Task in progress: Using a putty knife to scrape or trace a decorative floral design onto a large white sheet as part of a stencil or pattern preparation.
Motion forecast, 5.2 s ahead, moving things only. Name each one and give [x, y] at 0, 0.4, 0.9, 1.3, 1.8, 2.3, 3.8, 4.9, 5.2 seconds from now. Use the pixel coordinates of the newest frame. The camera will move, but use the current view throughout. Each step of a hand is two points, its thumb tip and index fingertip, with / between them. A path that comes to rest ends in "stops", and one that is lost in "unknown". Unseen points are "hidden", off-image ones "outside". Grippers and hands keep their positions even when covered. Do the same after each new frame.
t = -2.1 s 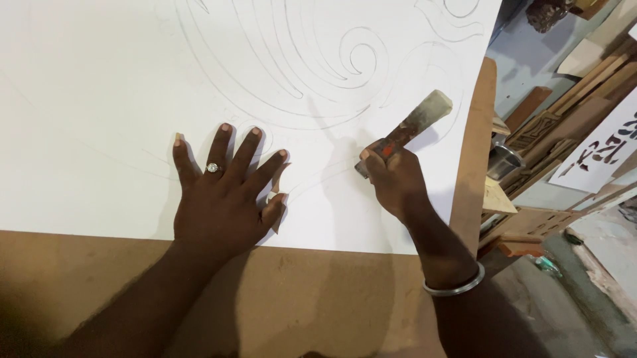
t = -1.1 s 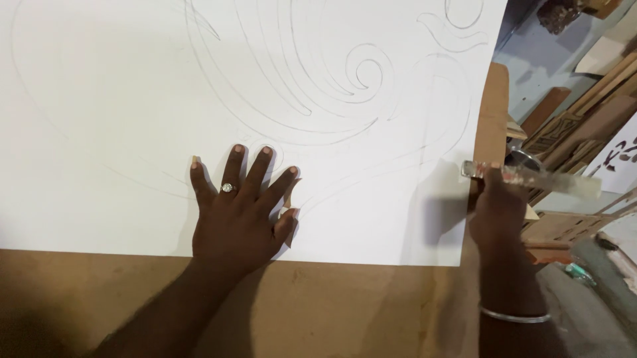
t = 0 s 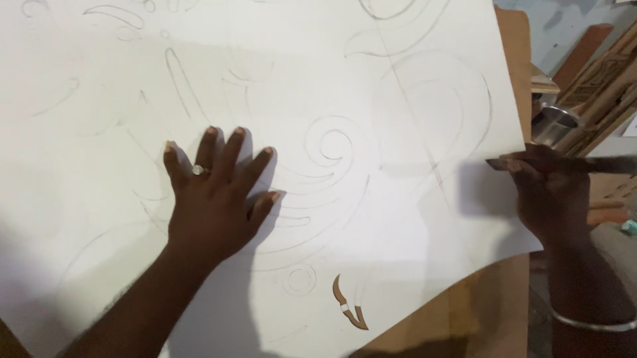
long metal putty knife with orange mark: [572, 165] [510, 82] [437, 235] [437, 236] [434, 238] [434, 225] [426, 236] [413, 254] [409, 264]
large white sheet with floral drawing: [249, 149] [190, 169] [222, 203] stops
left hand: [274, 194]/[263, 149] [302, 211]/[298, 167] [329, 212]/[322, 169] [333, 209]/[325, 167] stops
right hand: [514, 158]/[510, 160] [452, 105]/[447, 116] [387, 224]/[380, 224] [384, 223]/[378, 225] [383, 222]/[377, 224] [382, 222]/[376, 224] [375, 234]/[369, 235] [363, 253]/[356, 256] [360, 263]/[354, 263]

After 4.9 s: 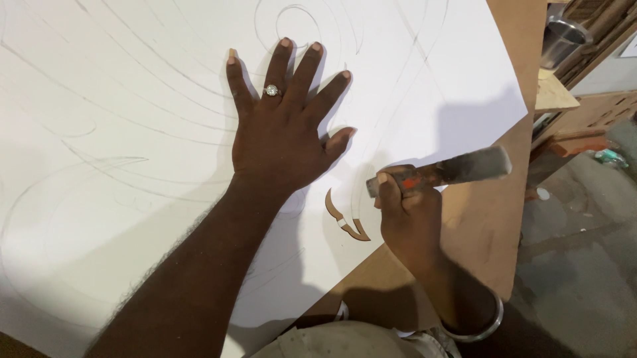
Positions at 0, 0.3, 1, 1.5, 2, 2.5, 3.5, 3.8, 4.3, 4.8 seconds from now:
long metal putty knife with orange mark: [440, 173] [436, 184] [427, 196] [420, 205] [455, 143] [450, 137] [437, 144] [431, 154] [423, 168] [415, 183]
right hand: [385, 178]/[376, 183] [382, 188]/[374, 190] [376, 200]/[370, 211] [372, 206]/[367, 209] [397, 141]/[386, 147] [392, 134]/[382, 143] [382, 149]/[371, 158] [377, 158]/[369, 166] [372, 175]/[363, 179] [364, 191]/[360, 194]

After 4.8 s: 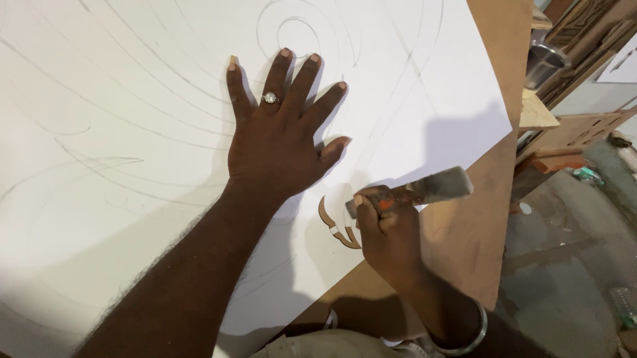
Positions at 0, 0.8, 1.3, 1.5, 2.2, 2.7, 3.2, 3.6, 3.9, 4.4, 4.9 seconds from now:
long metal putty knife with orange mark: [409, 195] [399, 206] [419, 217] [417, 215] [425, 204] [422, 189] [421, 205] [432, 212] [434, 220] [442, 221] [439, 226]
left hand: [344, 142]/[338, 87] [345, 139]/[339, 85] [344, 140]/[339, 87] [342, 147]/[339, 92] [350, 192]/[356, 142] [351, 193]/[357, 145] [353, 192]/[356, 182] [361, 187]/[359, 183] [358, 186]/[357, 183] [348, 187]/[346, 189] [350, 178]/[347, 179]
right hand: [359, 200]/[355, 202] [357, 213]/[351, 212] [368, 209]/[362, 207] [368, 212]/[362, 212] [375, 194]/[370, 189] [373, 182]/[367, 184] [370, 199]/[365, 193] [382, 206]/[376, 201] [386, 210]/[381, 206] [396, 215]/[393, 208] [393, 218]/[388, 209]

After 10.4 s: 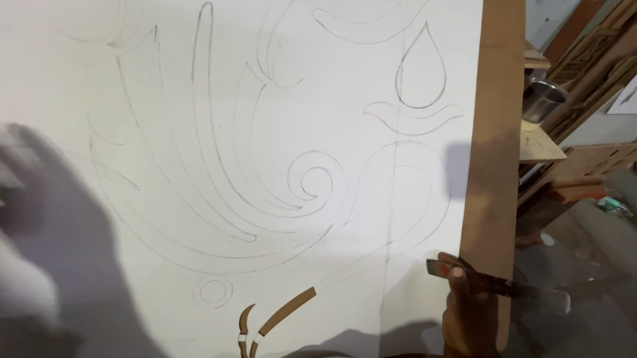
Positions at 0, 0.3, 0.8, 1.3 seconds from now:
long metal putty knife with orange mark: [496, 284] [496, 283] [503, 283] [508, 273]
large white sheet with floral drawing: [239, 174] [240, 192] [249, 197] [246, 193]

